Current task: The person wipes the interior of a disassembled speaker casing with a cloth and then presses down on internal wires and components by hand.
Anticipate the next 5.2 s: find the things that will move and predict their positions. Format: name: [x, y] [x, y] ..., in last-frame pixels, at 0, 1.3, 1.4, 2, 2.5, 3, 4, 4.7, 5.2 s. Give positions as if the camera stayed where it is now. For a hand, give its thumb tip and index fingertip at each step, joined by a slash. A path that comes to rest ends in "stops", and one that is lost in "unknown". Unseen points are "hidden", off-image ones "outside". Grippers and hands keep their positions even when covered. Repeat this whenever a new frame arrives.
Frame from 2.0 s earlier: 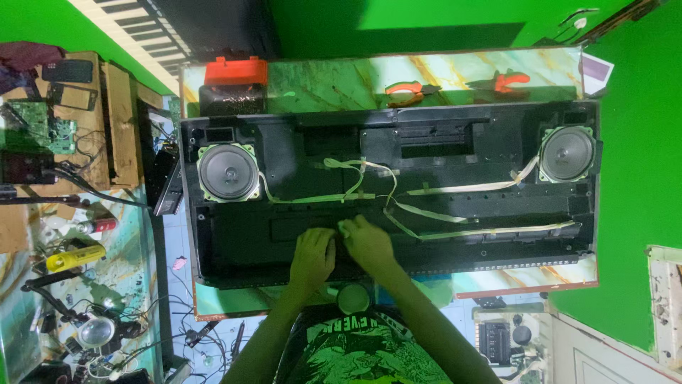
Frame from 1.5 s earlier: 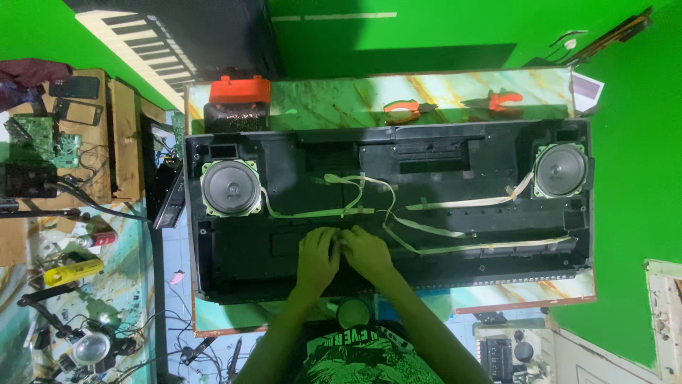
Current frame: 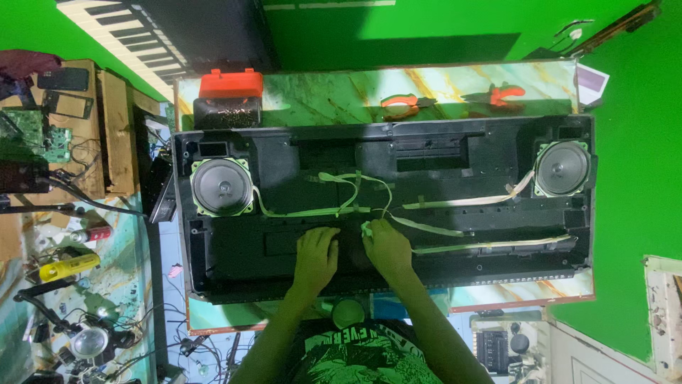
small white cloth: [367, 228] [361, 217] [366, 219] [365, 223] [367, 256] [342, 264] [321, 255] [350, 219] [330, 222]
left hand: [335, 244]/[336, 230] [342, 244]/[342, 230] [343, 244]/[343, 229] [348, 248]/[347, 234] [349, 250]/[348, 237] [332, 255]/[339, 244] [312, 245]/[315, 235] stops
right hand: [365, 236]/[372, 231] [359, 231]/[359, 222] [365, 228]/[365, 220] [366, 231]/[367, 226] [369, 264]/[371, 259] [344, 271]/[342, 267] [329, 264]/[320, 258] [351, 229]/[353, 223] [332, 231]/[330, 225]

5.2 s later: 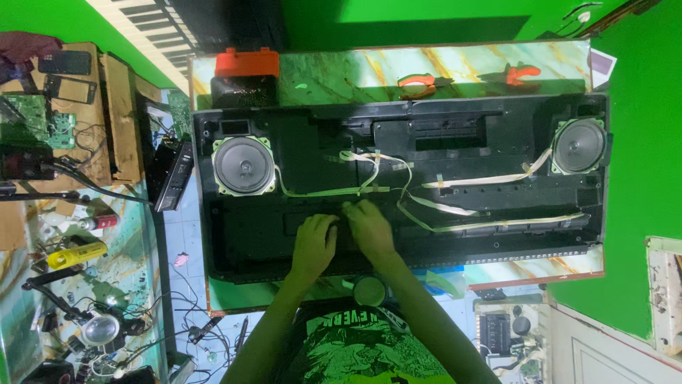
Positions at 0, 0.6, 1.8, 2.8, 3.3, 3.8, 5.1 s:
small white cloth: [347, 207] [334, 226] [350, 209] [354, 210] [314, 211] [343, 211] [328, 219]
left hand: [334, 229]/[335, 217] [323, 231]/[325, 222] [312, 227]/[311, 218] [306, 225]/[303, 217] [302, 221]/[301, 214] [306, 223]/[305, 214] [316, 226]/[313, 215]
right hand: [349, 216]/[347, 209] [341, 235]/[337, 228] [351, 216]/[347, 207] [351, 218]/[353, 208] [320, 220]/[313, 210] [346, 214]/[341, 205] [336, 226]/[331, 217]

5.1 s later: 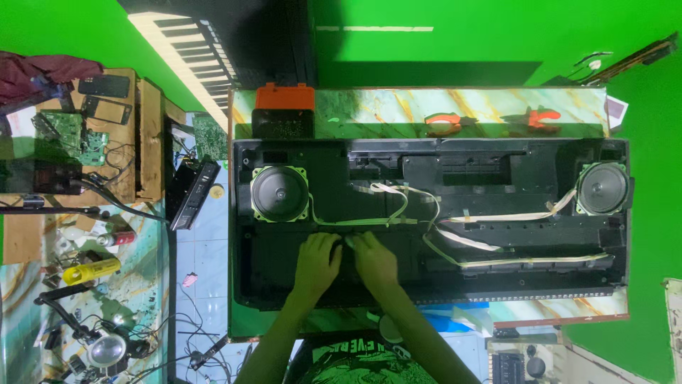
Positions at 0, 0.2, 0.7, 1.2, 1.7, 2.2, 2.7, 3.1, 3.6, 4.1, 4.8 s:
small white cloth: [350, 241] [344, 239] [374, 234] [374, 236] [354, 240] [383, 248] [382, 243] [372, 257] [362, 270] stops
left hand: [339, 248]/[337, 237] [338, 247]/[336, 236] [340, 246]/[339, 235] [342, 248]/[341, 232] [342, 251]/[343, 236] [355, 258]/[358, 243] [360, 260]/[361, 248] [355, 261]/[355, 249] [352, 264]/[354, 252] stops
right hand: [358, 249]/[353, 240] [348, 249]/[344, 239] [378, 242]/[372, 234] [378, 244]/[375, 236] [362, 249]/[356, 238] [385, 259]/[383, 243] [384, 252]/[379, 239] [378, 265]/[370, 251] [366, 275]/[358, 266] [362, 278]/[353, 270] [368, 274]/[360, 267]

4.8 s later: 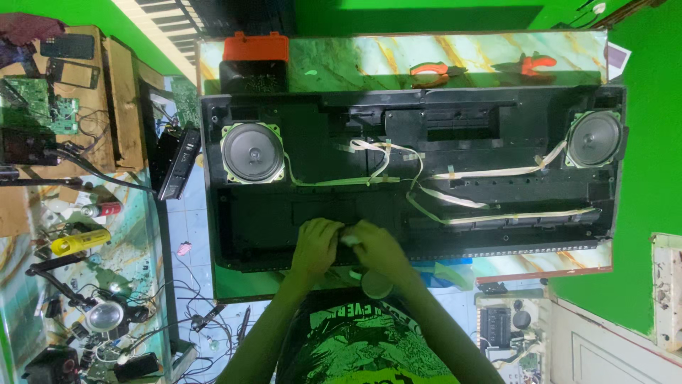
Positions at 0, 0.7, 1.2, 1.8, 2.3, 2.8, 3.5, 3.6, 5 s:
small white cloth: [350, 239] [368, 232] [340, 226] [327, 220] [335, 216] [324, 214] [329, 214] [322, 221] [332, 210]
left hand: [335, 235]/[340, 223] [323, 233]/[327, 223] [321, 229]/[322, 217] [308, 223]/[310, 213] stops
right hand: [356, 244]/[348, 237] [365, 239]/[364, 228] [341, 235]/[336, 225] [331, 226]/[326, 221] [337, 229]/[336, 213] [329, 223]/[323, 208] [335, 223]/[335, 214] [326, 223]/[327, 215] [337, 215]/[339, 208]

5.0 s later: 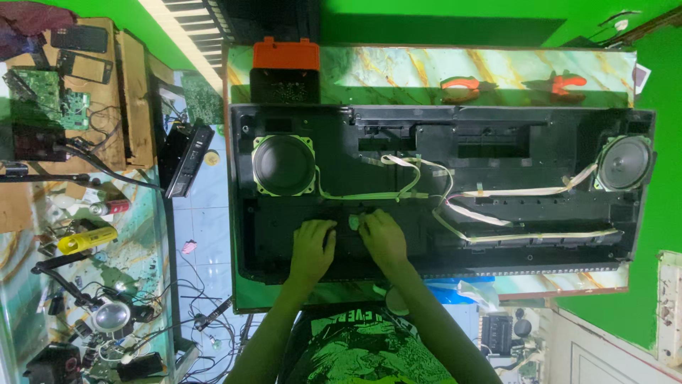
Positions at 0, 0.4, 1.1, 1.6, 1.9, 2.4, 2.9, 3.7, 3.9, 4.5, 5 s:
small white cloth: [356, 221] [329, 222] [342, 229] [341, 227] [339, 226] [328, 229] [335, 225] [343, 232] [331, 234] [351, 221] [354, 221]
left hand: [334, 234]/[334, 223] [324, 233]/[322, 223] [325, 240]/[323, 231] [325, 239]/[323, 231] [325, 238]/[322, 228] [319, 231]/[319, 221] [316, 231]/[317, 218] [317, 236]/[319, 226] [318, 236]/[319, 225] [321, 231]/[320, 220] [320, 231]/[320, 221]
right hand: [361, 226]/[363, 220] [332, 230]/[330, 222] [348, 235]/[345, 225] [346, 231]/[344, 224] [344, 232]/[342, 223] [333, 231]/[333, 229] [337, 229]/[342, 227] [346, 240]/[348, 232] [337, 242]/[337, 234] [351, 227]/[353, 220] [353, 225]/[357, 222]

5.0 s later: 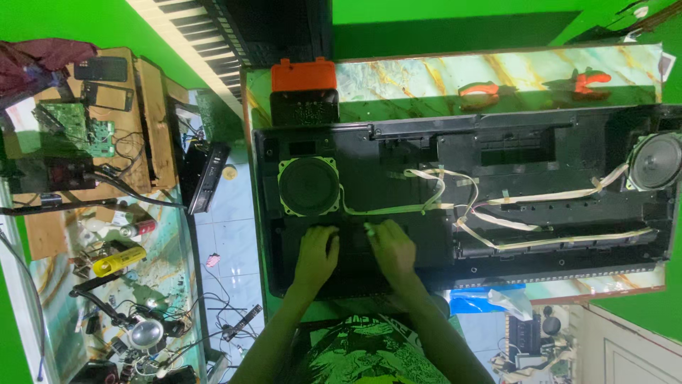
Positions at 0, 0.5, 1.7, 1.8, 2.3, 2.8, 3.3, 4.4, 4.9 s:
small white cloth: [370, 228] [330, 230] [329, 231] [336, 231] [341, 227] [333, 264] [331, 258] [364, 252] [365, 249]
left hand: [336, 239]/[336, 229] [328, 240]/[326, 235] [329, 241]/[327, 234] [331, 243]/[328, 234] [330, 244]/[330, 237] [323, 246]/[322, 240] [324, 252]/[323, 245] [331, 259]/[330, 252] [332, 260]/[331, 252]
right hand: [369, 232]/[373, 229] [338, 239]/[332, 232] [335, 239]/[335, 233] [340, 239]/[342, 234] [346, 234]/[347, 231] [341, 267]/[339, 260] [335, 261]/[337, 257] [362, 261]/[368, 254] [367, 259]/[371, 250]

